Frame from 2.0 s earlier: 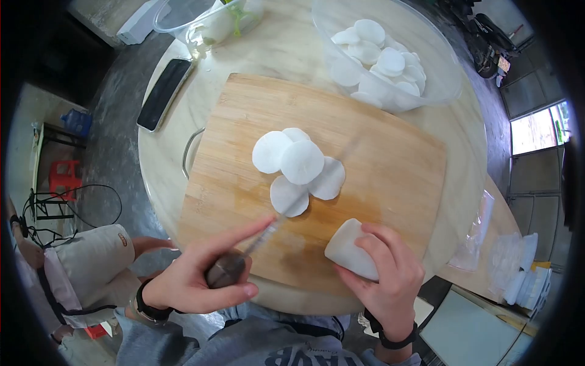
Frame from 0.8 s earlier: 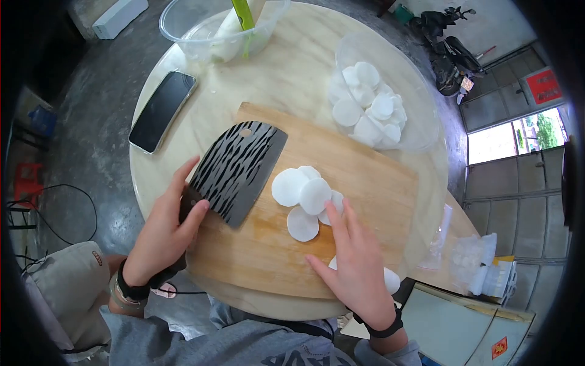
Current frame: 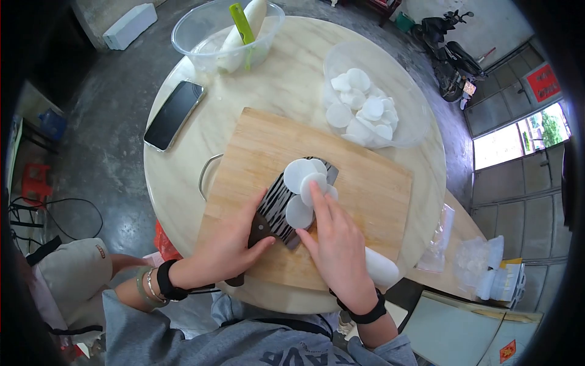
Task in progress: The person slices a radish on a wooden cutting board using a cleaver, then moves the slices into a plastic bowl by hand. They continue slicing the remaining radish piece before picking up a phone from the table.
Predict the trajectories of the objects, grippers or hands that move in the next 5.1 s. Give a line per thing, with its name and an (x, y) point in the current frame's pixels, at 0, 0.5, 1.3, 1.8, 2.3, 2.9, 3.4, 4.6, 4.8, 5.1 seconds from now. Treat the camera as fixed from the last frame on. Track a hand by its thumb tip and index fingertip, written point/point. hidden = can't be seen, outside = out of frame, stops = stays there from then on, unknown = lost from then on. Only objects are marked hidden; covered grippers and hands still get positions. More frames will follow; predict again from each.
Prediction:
striped cleaver: (277, 209) (293, 206) (406, 91) (343, 133) (267, 223) (301, 255) (307, 252) (340, 267) stops
peeled white radish piece: (373, 265) (373, 265) (340, 256) (342, 254) (346, 256) (335, 253) (340, 254) (348, 250) stops
pile of radish slices: (306, 189) (312, 180) (400, 104) hidden hidden hidden hidden hidden hidden hidden
left hand: (270, 241)/(263, 189) (283, 239)/(270, 194) (377, 109)/(406, 89) (286, 177)/(332, 154) (237, 288)/(240, 251) (275, 307)/(284, 262) (280, 307)/(294, 257) (305, 316)/(325, 280) unknown
right hand: (303, 232)/(317, 183) (324, 236)/(342, 197) (346, 279)/(366, 244) (346, 275)/(367, 243) (341, 272)/(358, 239) (332, 274)/(344, 238) (328, 276)/(327, 260) (372, 263)/(346, 249) (380, 286)/(362, 278) (370, 280)/(356, 271)

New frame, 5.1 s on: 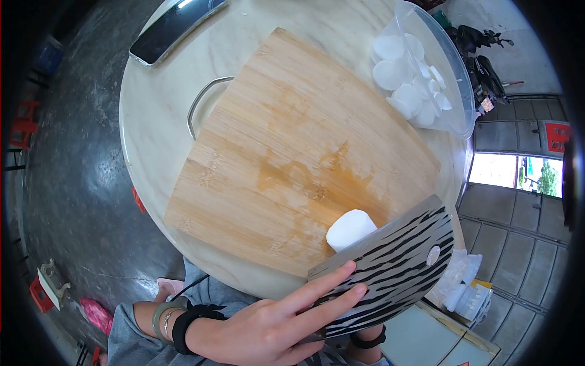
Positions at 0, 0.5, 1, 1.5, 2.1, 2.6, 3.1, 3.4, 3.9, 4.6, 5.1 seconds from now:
striped cleaver: (377, 273) (376, 272) (376, 271) (347, 282) (337, 289) (348, 285) (355, 271) (360, 260) (353, 235) (391, 273) (388, 271)
peeled white radish piece: (354, 233) (352, 232) (352, 231) (353, 231) (355, 230) (355, 231) (361, 217) (363, 211) (385, 259) (358, 233) (356, 232)
left hand: (311, 333)/(362, 288) (309, 334)/(361, 289) (327, 346)/(349, 284) (295, 343)/(320, 292) (283, 351)/(296, 297) (292, 348)/(304, 294) (307, 339)/(316, 281) (319, 332)/(325, 273) (334, 297)/(330, 246) (340, 346)/(356, 288) (341, 338)/(349, 287)
right hand: (379, 277)/(362, 262) (389, 269)/(376, 246) (359, 264)/(381, 247) (353, 262)/(373, 244) (350, 259)/(367, 247) (347, 263)/(359, 254) (366, 259)/(370, 248) (370, 253)/(373, 242) (353, 258)/(359, 251) (347, 264)/(361, 252) (343, 261)/(357, 246)

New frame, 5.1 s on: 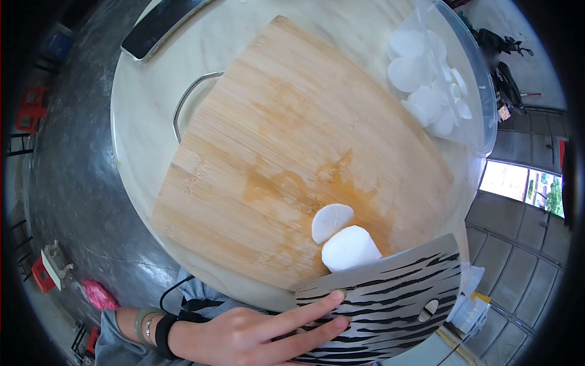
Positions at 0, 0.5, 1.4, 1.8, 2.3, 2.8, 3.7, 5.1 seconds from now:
striped cleaver: (377, 307) (374, 307) (379, 303) (377, 302) (376, 301) (346, 305) (346, 293) (385, 219)
peeled white radish piece: (352, 252) (351, 252) (352, 251) (352, 252) (341, 253) (351, 252) (362, 237) (395, 272)
left hand: outside/(332, 318) outside/(334, 320) outside/(332, 321) outside/(330, 318) outside/(329, 312) (283, 365)/(301, 311) (295, 357)/(294, 305) (357, 284)/(363, 241)
right hand: (335, 280)/(351, 268) (334, 282)/(351, 265) (340, 284)/(359, 260) (343, 289)/(363, 261) (314, 295)/(319, 280) (341, 291)/(358, 274) (362, 281)/(372, 268) (372, 281)/(375, 268)

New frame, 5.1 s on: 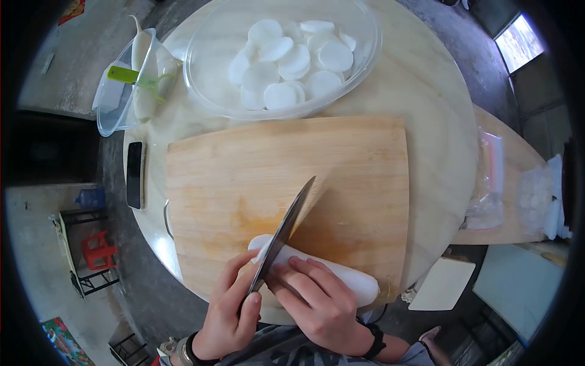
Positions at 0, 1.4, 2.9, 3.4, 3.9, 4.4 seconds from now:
striped cleaver: (283, 233) (191, 261) (109, 92) (169, 214) (187, 281) (196, 294)
peeled white radish piece: (327, 274) (282, 287) (302, 289) (300, 290) (294, 292) (290, 295)
left hand: (256, 294)/(262, 260) (189, 295)/(182, 272) (135, 172)/(100, 116) (169, 271)/(169, 244) (194, 322)/(183, 290) (216, 339)/(202, 299)
right hand: (287, 289)/(279, 279) (270, 286)/(261, 266) (302, 300)/(302, 272) (300, 301)/(301, 273) (295, 301)/(284, 273) (294, 304)/(276, 277)

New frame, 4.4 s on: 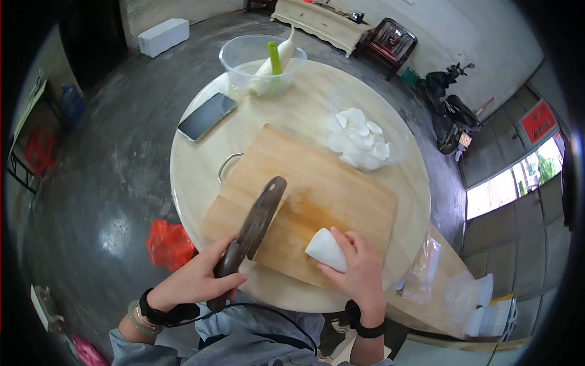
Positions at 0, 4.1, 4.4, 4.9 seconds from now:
striped cleaver: (256, 224) (339, 249) (332, 256) (317, 264)
peeled white radish piece: (331, 252) hidden (327, 247) (326, 239)
left hand: (245, 280)/(244, 236) (304, 294)/(308, 252) (293, 297)/(300, 259) (278, 299)/(288, 264)

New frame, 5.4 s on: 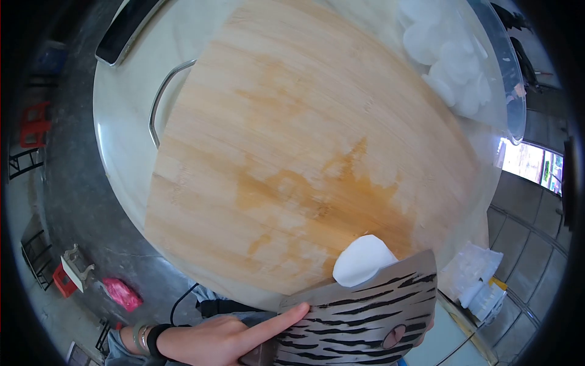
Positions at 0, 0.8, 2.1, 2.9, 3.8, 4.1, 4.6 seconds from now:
striped cleaver: (352, 316) (358, 301) (360, 315) (347, 333) (251, 239) (299, 274) (290, 273)
peeled white radish piece: (371, 259) (364, 249) (363, 245) (353, 269) (362, 301) (365, 305) (373, 303)
half-moon radish slice: hidden (339, 236) (339, 236) (339, 236) (339, 236) (380, 252) (374, 253)
left hand: outside/(299, 298) outside/(297, 296) outside/(303, 303) outside/(301, 320) (219, 305)/(189, 242) (255, 323)/(241, 266) (242, 325)/(233, 266)
right hand: (364, 309)/(382, 291) (359, 317)/(369, 296) (367, 287)/(393, 257) (347, 301)/(373, 286) (346, 308)/(373, 276) (348, 314)/(367, 284) (356, 311)/(388, 275)

